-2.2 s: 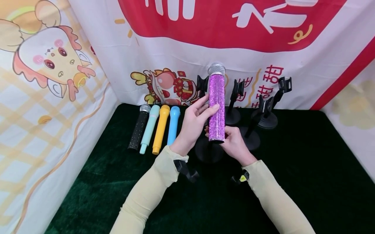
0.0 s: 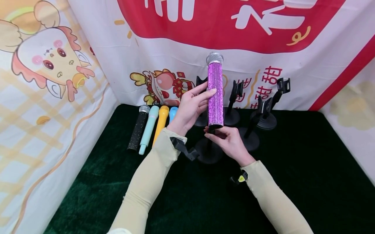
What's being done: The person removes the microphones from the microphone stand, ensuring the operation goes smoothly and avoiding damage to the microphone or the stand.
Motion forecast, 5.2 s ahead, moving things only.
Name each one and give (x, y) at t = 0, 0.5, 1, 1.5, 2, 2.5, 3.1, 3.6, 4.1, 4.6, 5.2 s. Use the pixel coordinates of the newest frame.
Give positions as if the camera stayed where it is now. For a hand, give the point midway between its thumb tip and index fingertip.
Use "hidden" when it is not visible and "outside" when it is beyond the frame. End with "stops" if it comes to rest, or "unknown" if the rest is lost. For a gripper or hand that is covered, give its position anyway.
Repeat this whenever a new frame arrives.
purple glitter microphone: (215, 91) (215, 86) (216, 88) (216, 90) (216, 90) (216, 85) (215, 81) (215, 78) (216, 76) (217, 80) (217, 81)
left hand: (209, 85) (208, 81) (209, 85) (210, 93) (210, 96) (210, 93) (210, 90) (211, 86) (210, 86) (211, 90) (211, 94)

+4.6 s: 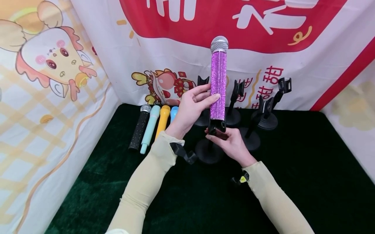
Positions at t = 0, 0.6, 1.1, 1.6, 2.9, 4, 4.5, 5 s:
purple glitter microphone: (219, 79) (219, 81) (217, 76) (218, 71) (195, 63) (180, 96) (174, 101) (155, 102)
left hand: (212, 90) (212, 94) (210, 89) (211, 84) (191, 76) (175, 105) (170, 109) (151, 109)

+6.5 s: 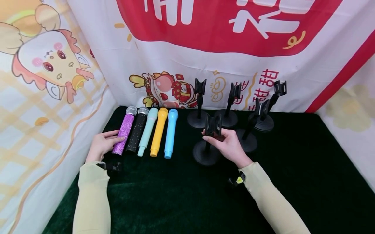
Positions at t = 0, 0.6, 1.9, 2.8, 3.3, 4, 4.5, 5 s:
left hand: (120, 133) (118, 121) (193, 119) (210, 120) stops

